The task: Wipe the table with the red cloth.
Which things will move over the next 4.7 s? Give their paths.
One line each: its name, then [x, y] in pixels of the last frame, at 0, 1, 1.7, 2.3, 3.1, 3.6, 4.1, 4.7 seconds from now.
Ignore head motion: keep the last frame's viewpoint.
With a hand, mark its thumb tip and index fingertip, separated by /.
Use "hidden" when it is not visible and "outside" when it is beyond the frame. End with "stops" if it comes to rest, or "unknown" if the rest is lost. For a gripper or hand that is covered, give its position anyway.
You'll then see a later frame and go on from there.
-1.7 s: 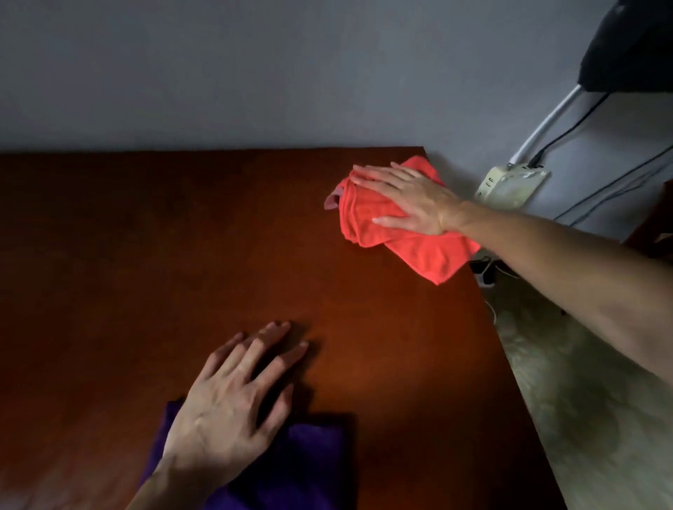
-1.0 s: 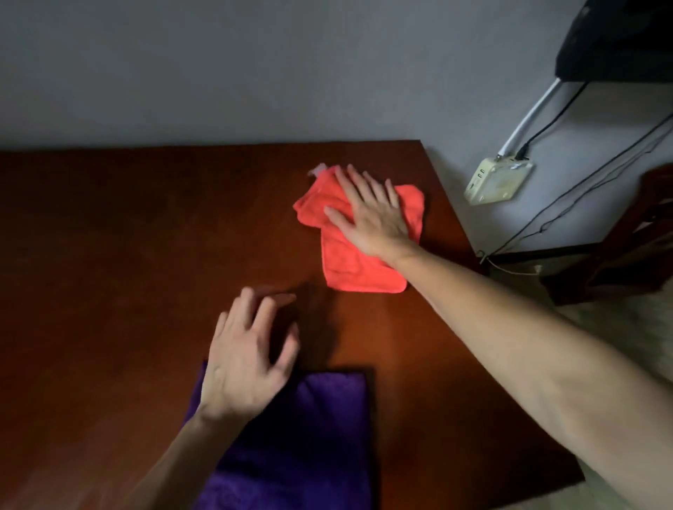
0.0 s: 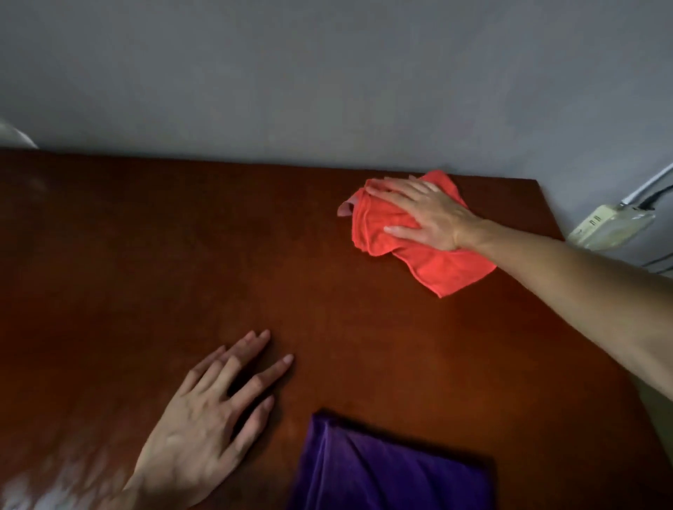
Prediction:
red cloth: [420, 231] [320, 360] [320, 218] [261, 268] outside [206, 236] [207, 203] outside
left hand: [267, 403]/[285, 355] [166, 388]/[176, 344] [127, 394]/[150, 346] [115, 383]/[138, 339] outside/[17, 376] outside/[22, 374] outside/[23, 367] outside
right hand: [386, 229]/[372, 189] [284, 366]/[286, 301] [284, 215]/[276, 174] [217, 252]/[237, 206] outside/[88, 444] [159, 229]/[151, 186] [163, 186]/[178, 148] outside

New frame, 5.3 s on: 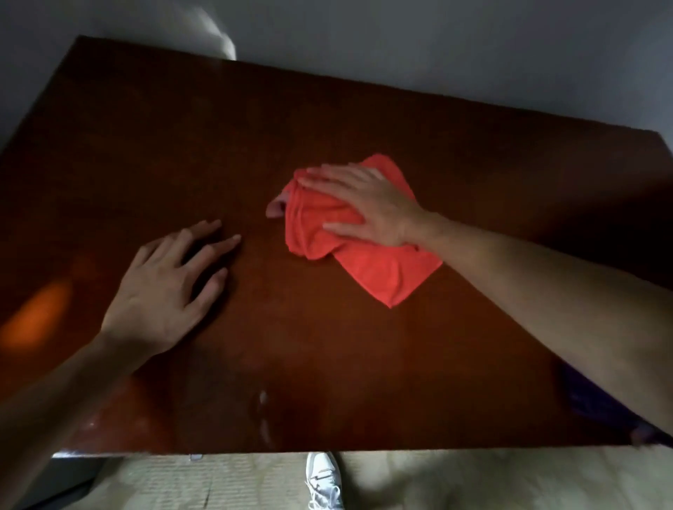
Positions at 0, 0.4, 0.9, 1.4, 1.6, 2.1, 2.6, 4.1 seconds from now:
red cloth: [360, 227] [347, 120] [323, 168] [262, 385] [266, 373] [265, 165] [261, 108] [168, 143]
left hand: [223, 273]/[234, 242] [224, 270]/[237, 242] [217, 262]/[220, 227] [139, 288]/[154, 256] [92, 302]/[117, 261] [92, 295]/[119, 259] [96, 288]/[120, 253] outside/[5, 262]
right hand: [322, 223]/[306, 177] [310, 104]/[311, 68] [288, 142]/[301, 100] [219, 392]/[221, 315] [222, 380]/[197, 316] [224, 160]/[213, 116] [217, 83]/[229, 51] [117, 134]/[107, 90]

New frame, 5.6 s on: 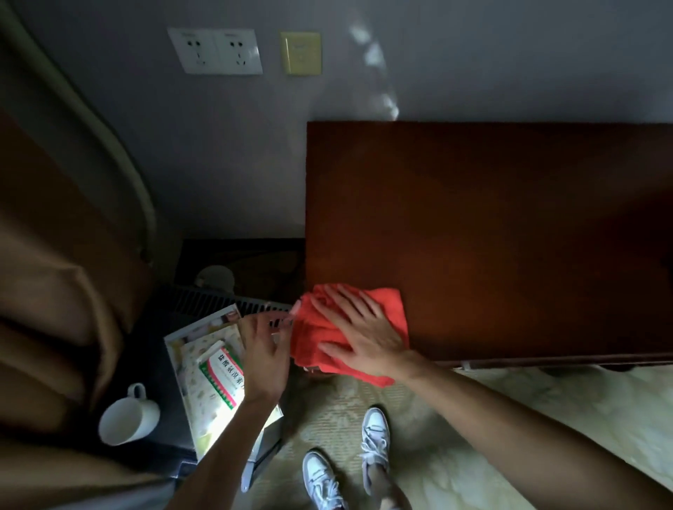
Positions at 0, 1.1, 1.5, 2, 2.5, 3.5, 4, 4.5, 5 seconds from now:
red cloth: [349, 331] [391, 199] [370, 302] [359, 332] [355, 248] [366, 163] [415, 329] [415, 223] [410, 142]
left hand: [287, 321]/[285, 319] [333, 272]/[342, 258] [328, 367]/[337, 344] [308, 307]/[310, 301] [303, 272]/[300, 262] [345, 281]/[340, 262] [341, 285]/[335, 267] [367, 280]/[355, 256] [367, 274]/[357, 249]
right hand: [321, 344]/[315, 299] [413, 246]/[396, 228] [375, 348]/[388, 320] [339, 344]/[332, 305] [343, 258]/[324, 233] [349, 158]/[356, 135] [402, 331]/[396, 293] [405, 224]/[394, 198] [399, 137]/[398, 117]

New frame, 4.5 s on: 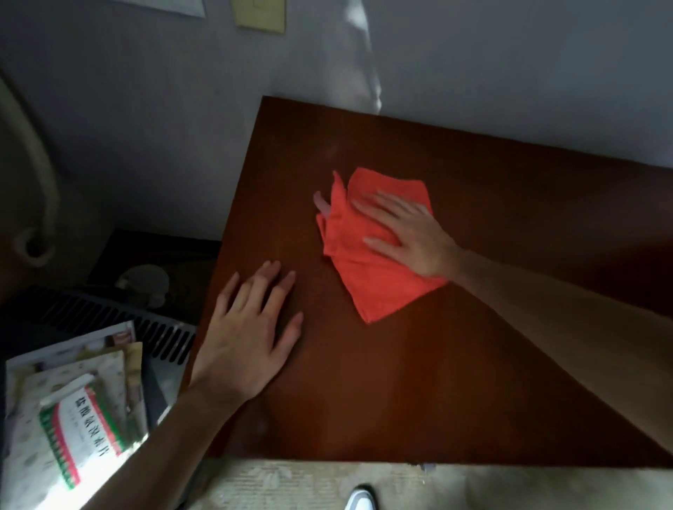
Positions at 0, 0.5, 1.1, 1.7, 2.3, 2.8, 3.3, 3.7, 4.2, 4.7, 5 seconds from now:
red cloth: [381, 242] [388, 140] [452, 349] [486, 290] [460, 161] [521, 266] [581, 408] [551, 243] [531, 174] [633, 309] [656, 393]
left hand: [297, 315]/[289, 277] [301, 306]/[294, 267] [305, 312]/[293, 271] [427, 349]/[411, 312] [428, 348]/[428, 311] [436, 348]/[435, 312] [475, 319]/[459, 305] [544, 334]/[524, 300] [540, 333]/[526, 294] [561, 339]/[532, 297] [591, 329]/[544, 295]
right hand: [366, 241]/[358, 205] [375, 131]/[378, 108] [434, 355]/[437, 294] [476, 296]/[455, 251] [453, 155]/[444, 130] [516, 263]/[515, 226] [571, 425]/[550, 361] [555, 242]/[527, 209] [527, 169]/[523, 144] [634, 305]/[631, 266] [640, 390]/[637, 332]

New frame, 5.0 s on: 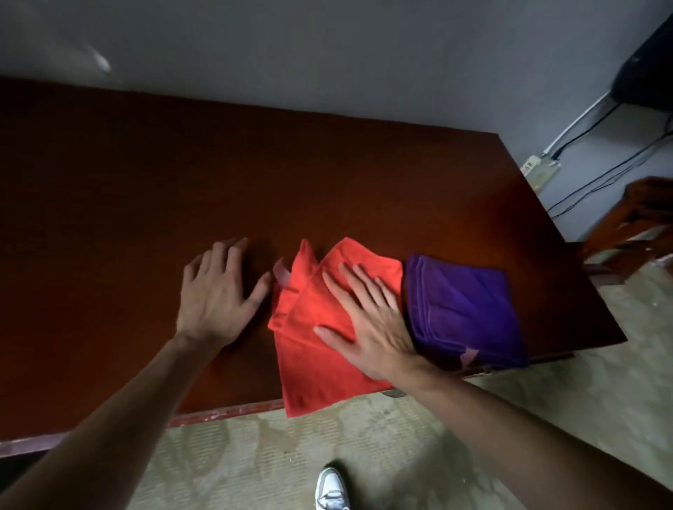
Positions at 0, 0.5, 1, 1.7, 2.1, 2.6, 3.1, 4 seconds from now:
red cloth: [336, 326] [360, 180] [368, 140] [460, 225] [464, 205] [469, 151] [490, 171] [560, 304]
left hand: [267, 276]/[245, 251] [342, 243]/[324, 214] [345, 248]/[329, 219] [346, 246]/[331, 216] [441, 221]/[426, 211] [459, 229]/[445, 206] [458, 230]/[444, 207] [509, 327]/[500, 295]
right hand: [318, 326]/[328, 273] [349, 181]/[347, 154] [360, 131]/[364, 120] [451, 228]/[449, 197] [461, 204]/[451, 179] [468, 145]/[458, 128] [487, 168]/[491, 149] [553, 306]/[547, 272]

